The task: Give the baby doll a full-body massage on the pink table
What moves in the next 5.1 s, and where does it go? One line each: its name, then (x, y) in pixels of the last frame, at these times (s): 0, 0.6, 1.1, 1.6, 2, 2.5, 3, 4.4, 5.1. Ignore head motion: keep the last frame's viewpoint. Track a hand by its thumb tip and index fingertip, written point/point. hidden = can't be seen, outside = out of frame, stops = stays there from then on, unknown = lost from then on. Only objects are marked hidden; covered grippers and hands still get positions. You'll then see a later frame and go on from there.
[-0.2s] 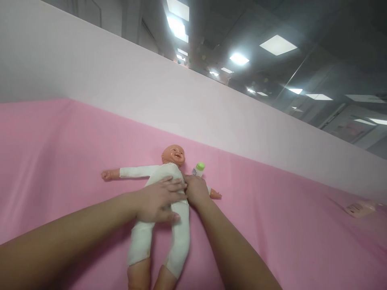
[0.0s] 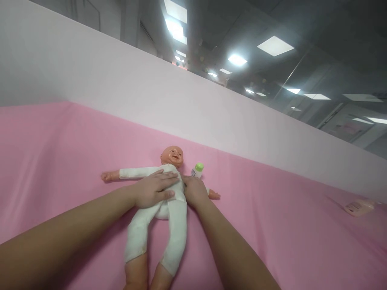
left hand: (175, 195)/(181, 180) (163, 172)/(166, 173) (163, 173)/(167, 171) (179, 209)/(189, 206) (174, 188)/(179, 176) (162, 170)/(164, 172) (164, 173)/(165, 172) (163, 172)/(162, 173) (159, 171)/(155, 177)
right hand: (183, 187)/(177, 178) (167, 200)/(157, 187) (176, 181)/(175, 169) (181, 178)/(177, 170) (183, 179)/(177, 172) (158, 210)/(149, 195) (173, 186)/(172, 172) (186, 184)/(177, 176) (144, 223)/(143, 196)

